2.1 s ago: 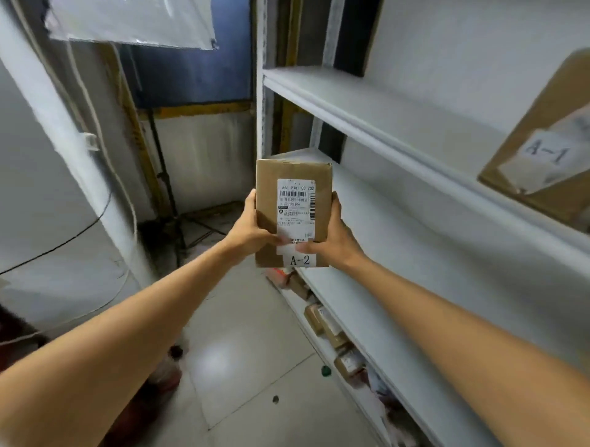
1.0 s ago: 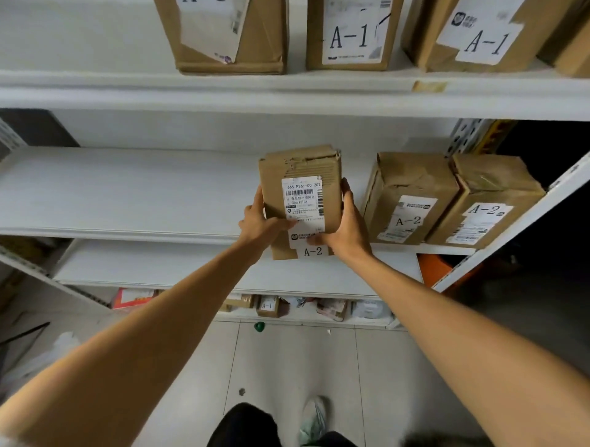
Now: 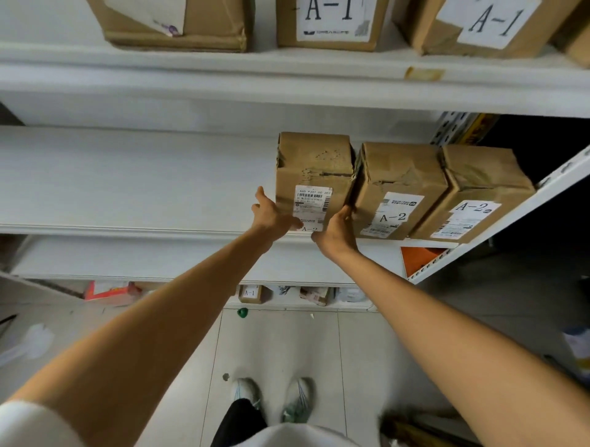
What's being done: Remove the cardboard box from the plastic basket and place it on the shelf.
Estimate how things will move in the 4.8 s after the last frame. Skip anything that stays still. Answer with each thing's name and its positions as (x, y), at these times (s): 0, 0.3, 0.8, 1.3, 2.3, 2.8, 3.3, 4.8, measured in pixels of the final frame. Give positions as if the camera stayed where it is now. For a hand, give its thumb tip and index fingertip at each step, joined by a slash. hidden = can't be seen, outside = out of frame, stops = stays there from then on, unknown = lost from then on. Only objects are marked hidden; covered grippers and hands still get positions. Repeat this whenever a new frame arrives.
left hand: (303, 223)/(261, 188) (262, 238)/(249, 211) (22, 380)/outside outside unknown
right hand: (314, 234)/(349, 204) (311, 223)/(319, 205) (66, 381)/(44, 335) outside unknown

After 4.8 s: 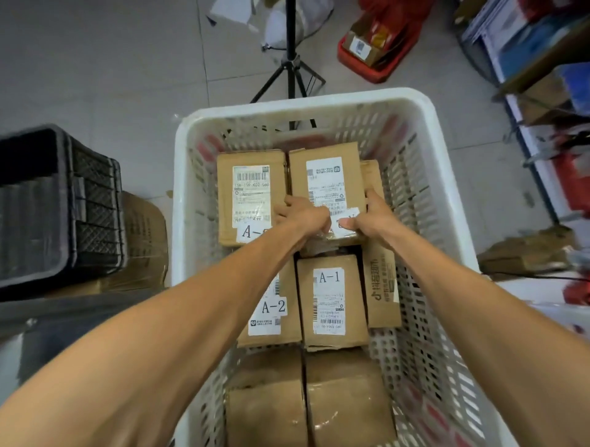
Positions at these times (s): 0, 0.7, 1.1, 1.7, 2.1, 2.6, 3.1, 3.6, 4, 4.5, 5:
taped cardboard box with crooked A-2 sticker: (328, 192) (347, 244) (353, 260) (546, 386) hidden hidden hidden hidden hidden hidden hidden
left hand: (322, 224)/(289, 205) (354, 280)/(312, 227) (361, 303)/(331, 245) unknown
right hand: (339, 226)/(355, 196) (347, 272)/(378, 220) (360, 294)/(380, 229) unknown

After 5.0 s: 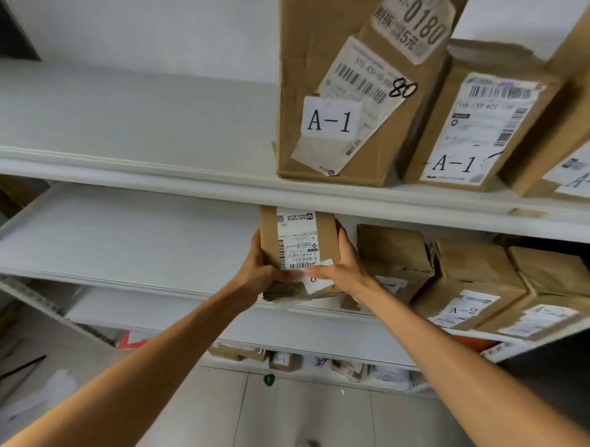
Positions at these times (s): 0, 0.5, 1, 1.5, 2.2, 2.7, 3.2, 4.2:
taped cardboard box with crooked A-2 sticker: (300, 251) (304, 253) (299, 264) (306, 256) (323, 265) (312, 268) (312, 268) hidden
left hand: (294, 285)/(276, 232) (308, 275)/(274, 241) (293, 280)/(273, 242) (294, 231)/(276, 233) (319, 257)/(296, 241) (238, 285)/(228, 275) outside unknown
right hand: (304, 273)/(336, 227) (302, 251)/(334, 210) (307, 275)/(333, 214) (310, 267)/(334, 228) (336, 272)/(320, 226) (268, 282)/(257, 262) outside unknown

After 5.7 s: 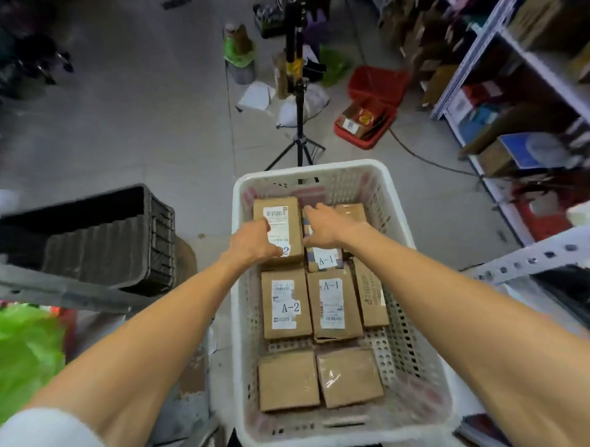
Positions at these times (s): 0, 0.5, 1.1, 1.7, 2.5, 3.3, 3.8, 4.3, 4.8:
cardboard box with A-2 and 0233 stickers: (278, 229) (277, 226) (292, 230) (302, 231) (324, 239) outside outside hidden hidden
left hand: (283, 249)/(270, 229) (275, 236)/(250, 219) (284, 245)/(268, 219) (296, 245)/(273, 219) (312, 269)/(307, 214) outside outside unknown
right hand: (300, 241)/(305, 212) (285, 239)/(301, 220) (293, 240)/(311, 221) (301, 242)/(321, 223) (319, 263)/(353, 226) outside outside unknown

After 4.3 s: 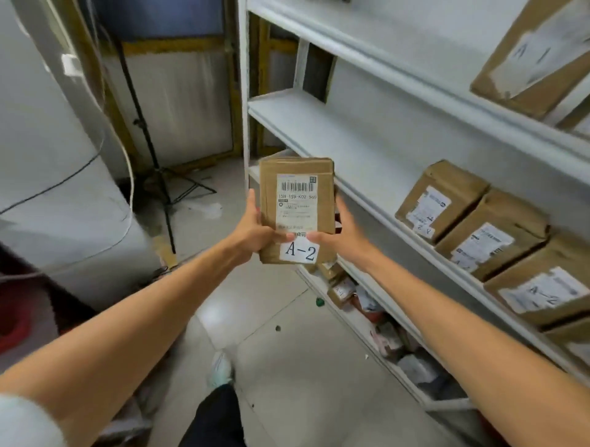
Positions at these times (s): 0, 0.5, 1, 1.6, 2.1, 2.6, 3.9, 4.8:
cardboard box with A-2 and 0233 stickers: (297, 210) (339, 146) (375, 145) (387, 147) (387, 146) (387, 146) hidden hidden
left hand: (291, 241)/(270, 193) (324, 179)/(330, 152) (356, 171)/(360, 150) (364, 171)/(370, 149) (364, 168)/(364, 148) (319, 146)/(325, 139) outside outside
right hand: (306, 235)/(325, 188) (339, 182)/(364, 168) (371, 182)/(398, 167) (379, 186)/(406, 181) (376, 189)/(401, 188) (348, 154)/(360, 150) (67, 281)/(50, 266) outside

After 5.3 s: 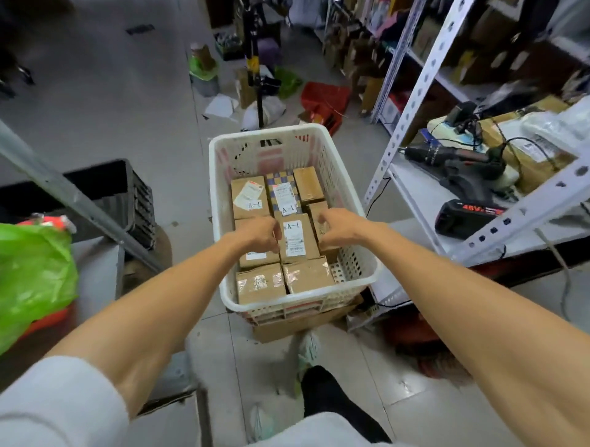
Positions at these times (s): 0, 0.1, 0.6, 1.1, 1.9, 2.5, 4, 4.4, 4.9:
glossy taped cardboard box with large A-2 label: (308, 276) (308, 276) (308, 276) (308, 276) (306, 195) (299, 172) (386, 370) outside outside
left hand: (278, 249)/(278, 239) (277, 247)/(279, 236) (293, 268)/(291, 254) (289, 279)/(284, 260) (296, 198)/(282, 172) (293, 179)/(276, 153) (373, 387)/(363, 316) outside unknown
right hand: (320, 246)/(319, 222) (320, 237)/(318, 218) (309, 262)/(302, 247) (314, 285)/(293, 252) (311, 178)/(310, 168) (316, 149)/(296, 139) (387, 393)/(408, 343) outside unknown

